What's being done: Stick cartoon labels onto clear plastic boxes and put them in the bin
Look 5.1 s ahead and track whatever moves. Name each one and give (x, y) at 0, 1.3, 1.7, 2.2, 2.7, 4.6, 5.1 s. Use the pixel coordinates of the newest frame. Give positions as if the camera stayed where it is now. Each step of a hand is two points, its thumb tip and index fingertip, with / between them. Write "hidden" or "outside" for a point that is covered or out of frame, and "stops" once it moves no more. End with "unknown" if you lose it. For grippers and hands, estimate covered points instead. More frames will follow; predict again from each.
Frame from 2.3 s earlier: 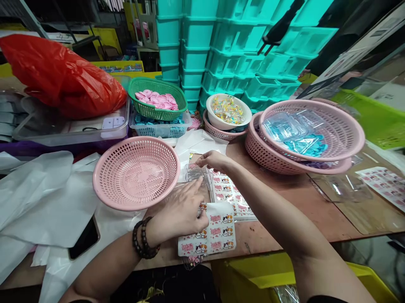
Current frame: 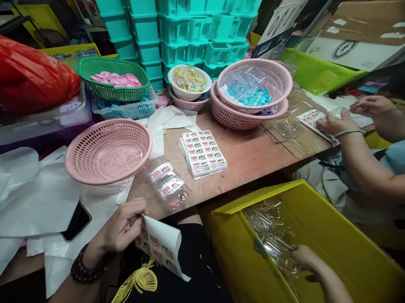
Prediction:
cartoon sticker sheet: (161, 245) (185, 231) (174, 231) (211, 228) (220, 216) hidden (183, 213)
first bunch of clear plastic boxes: (168, 183) (193, 171) (400, 251) (310, 297) hidden hidden hidden
second bunch of clear plastic boxes: (240, 85) (240, 85) (240, 85) (240, 85) (240, 85) (249, 83) (184, 152)
left hand: (143, 219)/(141, 225) (185, 202)/(176, 157) (174, 205)/(173, 193) (211, 218)/(199, 203) (217, 210)/(211, 203) unknown
right hand: (278, 242)/(284, 246) (199, 183)/(191, 171) (385, 275)/(391, 252) (339, 289)/(338, 284) (300, 240)/(299, 242) (262, 72)/(258, 74) (184, 163)/(185, 156)

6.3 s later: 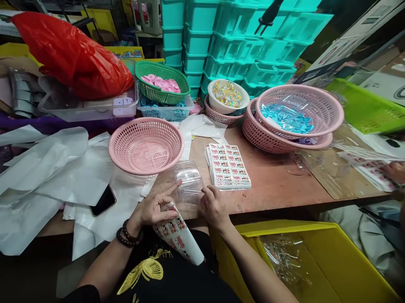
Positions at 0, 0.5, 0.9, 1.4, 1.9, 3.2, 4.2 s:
cartoon sticker sheet: (179, 235) (183, 229) (188, 220) (183, 240) (192, 216) (195, 219) (193, 220)
left hand: (176, 213)/(175, 216) (177, 209)/(175, 212) (177, 207)/(178, 209) (187, 224)/(179, 232) (183, 211)/(182, 210) (186, 212)/(182, 215) (186, 216)/(182, 194)
right hand: (206, 194)/(199, 187) (202, 195)/(198, 188) (193, 226)/(193, 211) (200, 232)/(190, 237) (199, 183)/(205, 186) (191, 182)/(197, 185) (200, 219)/(202, 217)

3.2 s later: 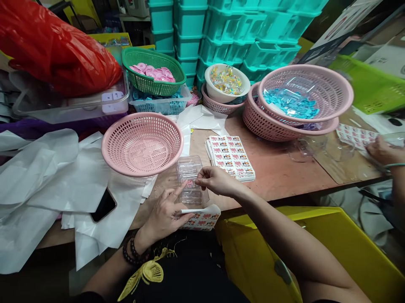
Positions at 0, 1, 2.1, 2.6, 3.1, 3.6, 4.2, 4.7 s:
cartoon sticker sheet: (201, 219) (199, 222) (203, 222) (203, 206) (204, 207) (203, 207) (206, 211) (208, 212)
left hand: (191, 213)/(187, 216) (192, 219)/(186, 195) (190, 211)/(186, 211) (190, 200)/(189, 198) (192, 201)/(191, 199) (192, 200)/(193, 198) (194, 204)/(195, 205) (194, 202)/(193, 201)
right hand: (194, 180)/(200, 183) (207, 220)/(209, 217) (228, 178)/(228, 180) (187, 157)/(193, 160) (186, 157)/(191, 160) (187, 159)/(191, 155) (187, 163)/(194, 157) (199, 150)/(206, 145)

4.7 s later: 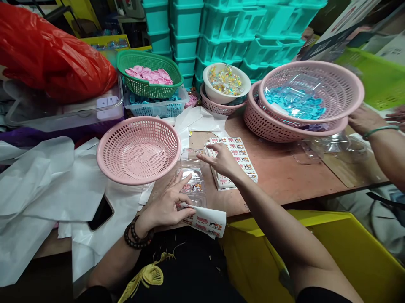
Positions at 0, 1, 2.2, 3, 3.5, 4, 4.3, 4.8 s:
cartoon sticker sheet: (206, 221) (204, 237) (202, 213) (201, 212) (202, 213) (199, 227) (200, 232) (199, 241)
left hand: (192, 210)/(191, 209) (203, 218)/(202, 216) (191, 209)/(191, 210) (191, 210)/(192, 211) (190, 207)/(193, 207) (187, 228)/(186, 231) (188, 233)/(188, 238) (186, 237)/(188, 240)
right hand: (197, 154)/(205, 148) (210, 216)/(205, 217) (184, 168)/(196, 171) (184, 169)/(194, 170) (197, 169)/(203, 163) (194, 196)/(199, 182) (192, 192)/(197, 183) (196, 217)/(199, 202)

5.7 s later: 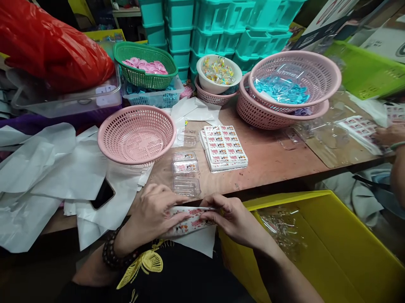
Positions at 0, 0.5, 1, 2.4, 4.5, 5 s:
cartoon sticker sheet: (192, 224) (187, 227) (189, 215) (192, 215) (203, 212) (234, 226)
second bunch of clear plastic boxes: (186, 173) (186, 173) (186, 173) (186, 173) (379, 287) hidden
left hand: (186, 212)/(187, 196) (185, 210)/(185, 216) (170, 207)/(173, 209) (175, 212)/(179, 213) (200, 202)/(190, 196) (234, 222)/(216, 212)
right hand: (203, 211)/(204, 212) (206, 213)/(197, 211) (211, 179)/(215, 182) (179, 177)/(186, 181) (382, 282)/(387, 276) unknown

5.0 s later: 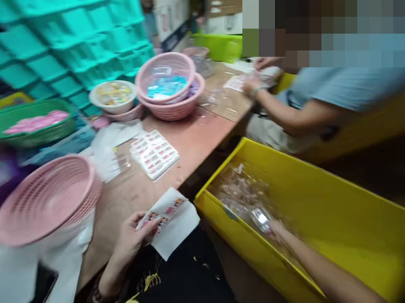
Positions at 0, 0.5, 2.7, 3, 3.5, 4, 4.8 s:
cartoon sticker sheet: (168, 221) (154, 216) hidden (131, 236) (113, 232) (115, 237) (123, 231)
small clear plastic box: (121, 160) (121, 160) (135, 171) (130, 186) (121, 196) stops
small clear plastic box: (161, 74) (161, 74) (128, 162) (119, 181) (116, 185) stops
left hand: (159, 220)/(154, 218) (143, 220)/(146, 219) unknown

